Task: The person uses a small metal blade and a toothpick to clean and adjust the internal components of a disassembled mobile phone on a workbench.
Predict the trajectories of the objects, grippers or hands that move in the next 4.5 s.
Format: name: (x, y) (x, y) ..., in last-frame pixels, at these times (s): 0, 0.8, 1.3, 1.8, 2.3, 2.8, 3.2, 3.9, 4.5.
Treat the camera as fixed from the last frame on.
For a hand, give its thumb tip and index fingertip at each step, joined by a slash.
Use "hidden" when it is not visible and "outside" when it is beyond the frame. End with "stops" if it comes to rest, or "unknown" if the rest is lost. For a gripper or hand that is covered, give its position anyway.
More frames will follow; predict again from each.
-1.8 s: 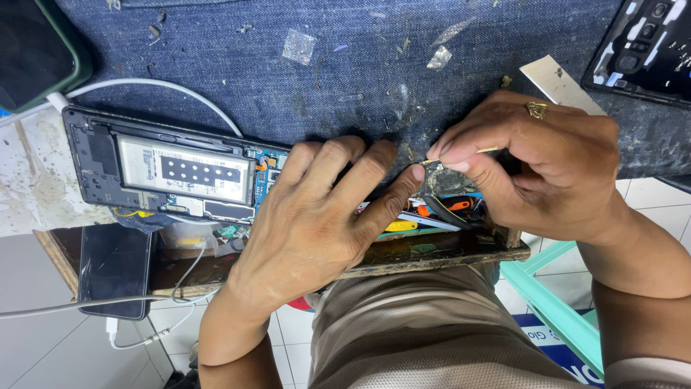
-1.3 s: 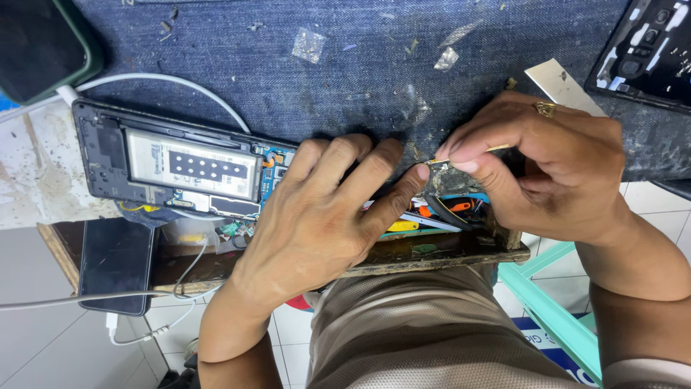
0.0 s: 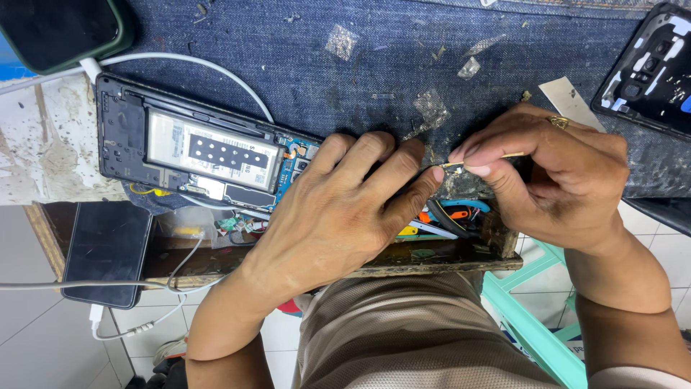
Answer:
wooden toothpick: (488, 159) (488, 159) (495, 155) (468, 165) (472, 166) (466, 169) stops
left hand: (407, 214)/(438, 170) (409, 214)/(441, 170) (407, 215)/(438, 172) (394, 211)/(403, 169) (393, 208)/(392, 179) (386, 214)/(402, 166) (393, 217)/(407, 173) stops
right hand: (463, 151)/(473, 153) (463, 153)/(475, 154) (470, 153)/(482, 152) (454, 149)/(464, 152) (457, 150)/(468, 153) (450, 155)/(461, 158) stops

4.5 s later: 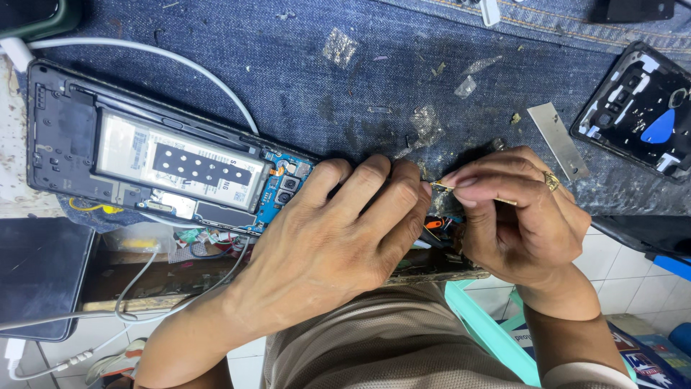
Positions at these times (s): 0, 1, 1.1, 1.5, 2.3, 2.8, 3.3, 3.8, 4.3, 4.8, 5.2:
wooden toothpick: (473, 193) (522, 165) (528, 161) (546, 140) (519, 148) (509, 151) (505, 151) (502, 150) (508, 148) (505, 149) (503, 152)
left hand: (395, 240)/(415, 194) (393, 237)/(420, 183) (393, 239)/(422, 183) (400, 235)/(429, 185) stops
right hand: (456, 176)/(469, 180) (503, 158)/(516, 153) (514, 155)/(533, 148) (533, 144)/(574, 104) (504, 143)/(530, 134) (494, 148)/(519, 141) (493, 149)/(514, 141) (490, 149)/(513, 140) (494, 145)/(518, 136) (491, 145)/(515, 138) (490, 148)/(513, 142)

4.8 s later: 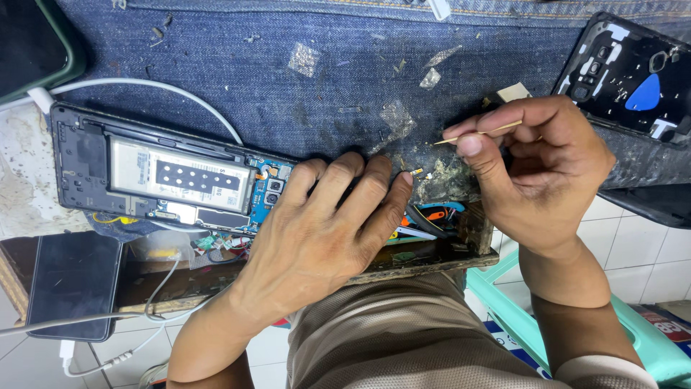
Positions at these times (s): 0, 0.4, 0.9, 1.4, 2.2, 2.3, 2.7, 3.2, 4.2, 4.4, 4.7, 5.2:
wooden toothpick: (477, 133) (475, 136) (474, 137) (472, 138) (541, 76) (535, 79) stops
small metal blade: (515, 93) (515, 93) (515, 93) (515, 93) (515, 93) (515, 93) (535, 112) (546, 124) (492, 134) (482, 136) (492, 148) (460, 144)
right hand: (466, 131)/(488, 121) (464, 134)/(486, 126) (464, 135)/(486, 127) (461, 136)/(483, 128) (561, 121)/(572, 100) (554, 136)/(566, 124) (540, 140)/(558, 129) (547, 165)/(557, 151) (543, 159)/(528, 129) (512, 152)/(501, 132) (518, 144)/(507, 126) (469, 152)/(477, 130)

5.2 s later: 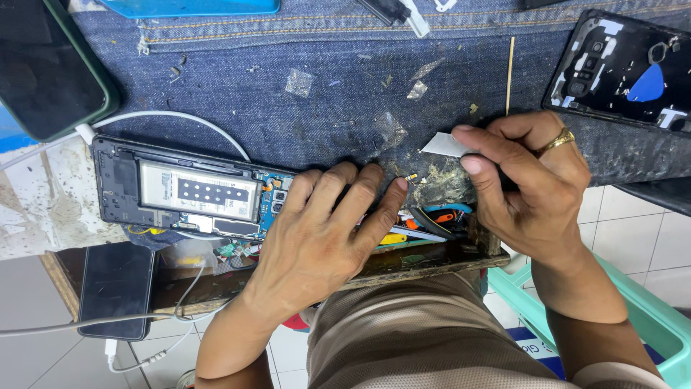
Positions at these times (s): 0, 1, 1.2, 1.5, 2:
small metal blade: (449, 146) (452, 146) (453, 152) (459, 164) (434, 190)
left hand: (374, 228)/(402, 180) (384, 230)/(401, 179) (386, 234)/(401, 184) (390, 236)/(398, 184) (399, 232)/(396, 186)
right hand: (461, 153)/(467, 131) (466, 152)/(466, 132) (469, 158)/(471, 138) (474, 169)/(478, 150) (445, 199)/(450, 180)

